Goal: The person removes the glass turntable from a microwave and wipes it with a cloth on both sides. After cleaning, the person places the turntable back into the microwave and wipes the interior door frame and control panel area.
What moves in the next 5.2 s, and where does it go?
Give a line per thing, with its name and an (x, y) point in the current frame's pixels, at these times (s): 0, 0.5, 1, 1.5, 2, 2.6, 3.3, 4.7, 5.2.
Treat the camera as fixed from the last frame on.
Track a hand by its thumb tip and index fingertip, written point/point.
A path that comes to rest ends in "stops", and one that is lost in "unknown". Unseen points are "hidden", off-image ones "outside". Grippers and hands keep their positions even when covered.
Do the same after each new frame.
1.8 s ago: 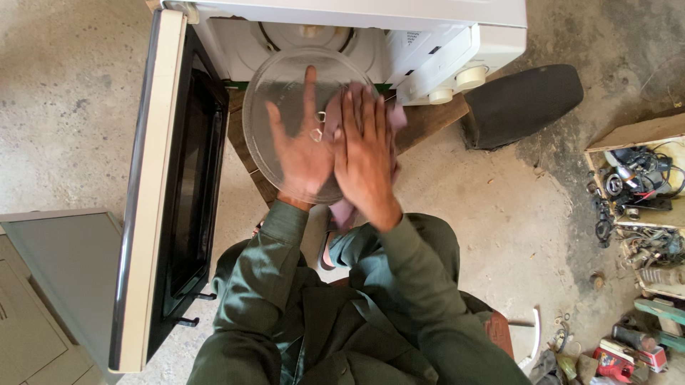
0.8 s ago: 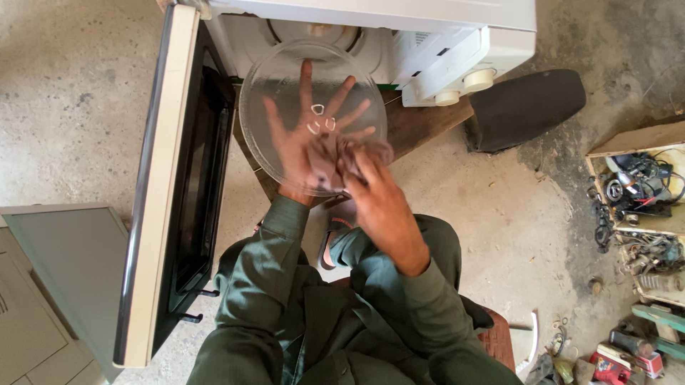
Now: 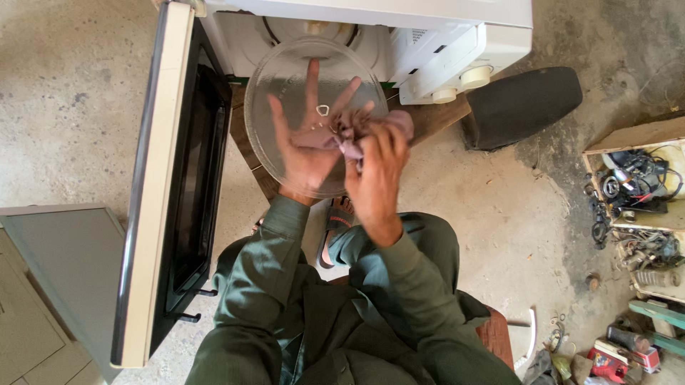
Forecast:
round glass turntable plate: (317, 117) (316, 115) (327, 126) (328, 122) (322, 117) (325, 118) (323, 116) (306, 110) (306, 110)
mauve cleaning cloth: (356, 132) (350, 171) (352, 93) (289, 107) (282, 175) (267, 161) (284, 176) (354, 168) (367, 157)
left hand: (264, 101)/(313, 67) (262, 102)/(314, 65) (277, 92)/(336, 65) (290, 98)/(328, 81) (271, 103)/(317, 61) (272, 120)/(329, 66) (277, 89)/(326, 63) (248, 93)/(318, 62) (250, 92)/(308, 55)
right hand: (345, 149)/(356, 136) (353, 177)/(340, 164) (368, 97)/(355, 76) (294, 108)/(280, 99) (285, 188)/(273, 178) (279, 173)/(259, 161) (291, 191)/(267, 178) (368, 178)/(358, 181) (372, 161)/(363, 155)

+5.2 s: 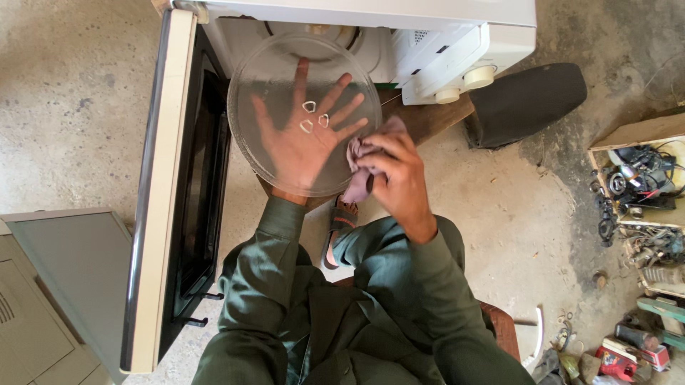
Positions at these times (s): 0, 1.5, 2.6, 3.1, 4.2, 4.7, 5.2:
round glass turntable plate: (305, 114) (328, 129) (330, 124) (323, 122) (324, 41) (316, 29) (318, 27)
mauve cleaning cloth: (367, 160) (362, 120) (313, 194) (406, 152) (362, 95) (362, 78) (350, 93)
left hand: (248, 98)/(306, 60) (282, 101)/(332, 73) (288, 136)/(319, 73) (275, 93)/(325, 68) (294, 85)/(293, 72) (293, 59)/(288, 50) (294, 58)/(287, 51)
right hand: (372, 165)/(362, 158) (380, 122)/(369, 104) (321, 204)/(315, 208) (410, 152)/(403, 152) (372, 59)/(357, 57) (370, 43)/(350, 39) (356, 58)/(373, 37)

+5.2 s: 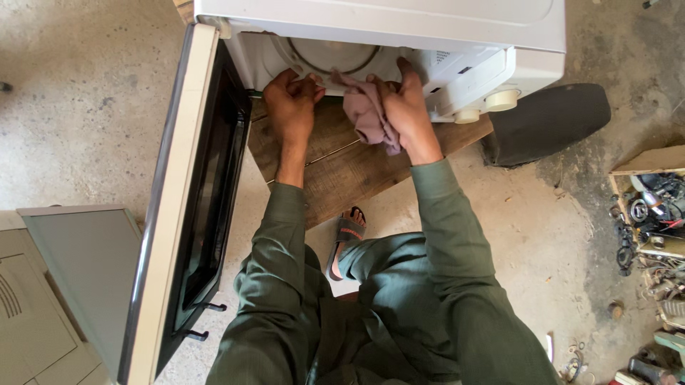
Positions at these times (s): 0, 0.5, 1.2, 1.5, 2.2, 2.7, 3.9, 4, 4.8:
round glass turntable plate: (337, 45) (333, 46) (333, 48) (334, 48) (345, 63) stops
mauve cleaning cloth: (366, 110) (354, 120) (343, 133) (366, 137) (376, 134) (349, 99) (356, 158) (360, 156) (293, 197)
black and cream microwave door: (188, 201) (188, 201) (188, 201) (188, 201) (188, 201) (188, 201) (188, 201) (188, 201) (249, 197)
left hand: (312, 75)/(306, 68) (301, 73)/(278, 60) (302, 84)/(299, 67) (328, 100)/(325, 86) (354, 103)/(350, 92) (345, 114)/(351, 89) (329, 211)/(331, 188) (252, 339)/(257, 331) (332, 366)/(250, 313)
right hand: (374, 77)/(392, 56) (359, 92)/(367, 65) (345, 110)/(355, 73) (363, 105)/(374, 64) (376, 97)/(383, 76) (358, 116)/(355, 83) (370, 161)/(372, 158) (376, 159)/(373, 155) (307, 204)/(301, 182)

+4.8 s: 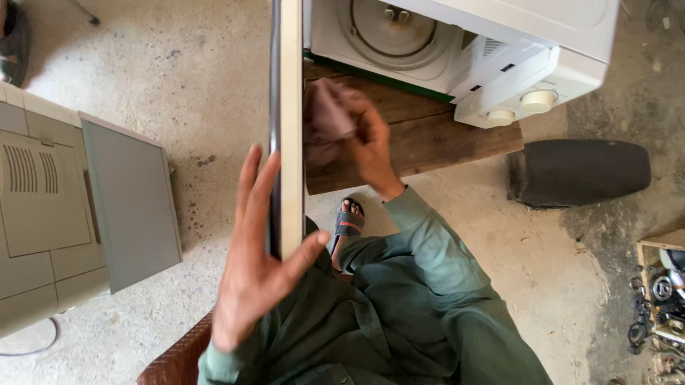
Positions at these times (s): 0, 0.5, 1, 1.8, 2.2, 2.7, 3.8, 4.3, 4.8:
mauve cleaning cloth: (327, 118) (307, 144) (321, 99) (326, 60) (313, 186) (322, 91) (326, 151) (329, 210) (335, 75)
black and cream microwave door: (288, 123) (286, 126) (300, 127) (302, 128) (295, 130) (301, 132) (308, 135) (304, 128) (309, 124)
left hand: (324, 239)/(271, 160) (286, 161)/(271, 102) (309, 158)/(287, 98) (312, 155)/(269, 93) (302, 148)/(265, 90) (307, 151)/(271, 93) (308, 152)/(271, 99) (308, 146)/(271, 91) (317, 155)/(280, 101)
right hand: (337, 128)/(338, 105) (304, 170)/(312, 163) (319, 110)/(320, 85) (322, 83)/(320, 57) (315, 200)/(314, 189) (316, 103)/(312, 82) (311, 151)/(304, 122) (329, 203)/(328, 196) (328, 80)/(331, 56)

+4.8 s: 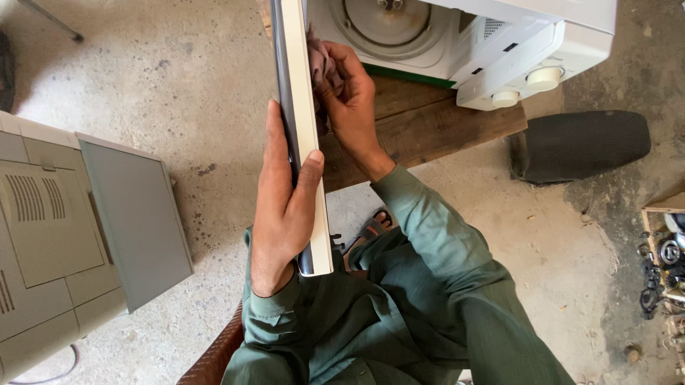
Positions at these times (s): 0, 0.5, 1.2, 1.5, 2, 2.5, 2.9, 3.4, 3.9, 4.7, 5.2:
mauve cleaning cloth: (323, 71) (347, 193) (346, 196) (333, 111) (344, 186) outside (308, 90) (319, 93) (313, 39) (341, 124) (315, 33)
left hand: (314, 156)/(270, 103) (303, 145)/(268, 99) (303, 154)/(271, 108) (307, 158)/(273, 112) (304, 164)/(270, 117) (307, 160)/(279, 114) (299, 151)/(276, 108) (295, 145)/(271, 105) (305, 154)/(273, 106) stops
right hand: (317, 77)/(318, 51) (334, 180)/(349, 177) (331, 162)/(338, 166) (316, 61)/(325, 76) (319, 154)/(335, 149) outside (300, 101)/(289, 92) (294, 83)/(306, 87) (306, 47)/(306, 35) (345, 109)/(339, 83) (306, 58)/(307, 28)

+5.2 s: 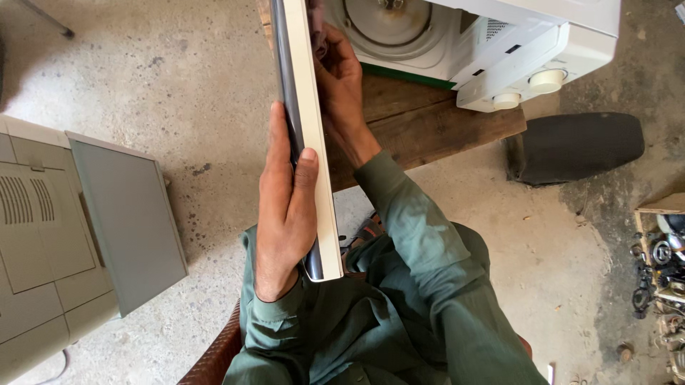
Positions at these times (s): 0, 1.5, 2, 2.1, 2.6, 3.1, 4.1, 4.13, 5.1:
mauve cleaning cloth: (319, 34) (347, 156) (355, 222) (357, 225) (348, 212) (439, 192) (520, 142) (526, 139) (440, 164)
black and cream microwave door: (304, 128) (310, 126) (310, 129) (313, 129) (312, 130) (330, 128) (401, 38) (401, 37) (403, 30)
left hand: (308, 154)/(278, 106) (313, 146)/(281, 100) (312, 146)/(280, 101) (314, 147)/(282, 103) (315, 147)/(283, 103) (339, 148)/(295, 103) (472, 138)/(488, 98) (474, 139)/(487, 99) (496, 115)/(493, 74)
right hand: (309, 59)/(311, 29) (340, 158)/(348, 140) (357, 218)/(362, 217) (354, 217)/(353, 217) (338, 208)/(320, 192) (467, 155)/(459, 153) (545, 149)/(563, 137) (546, 147)/(566, 135) (445, 157)/(445, 139)

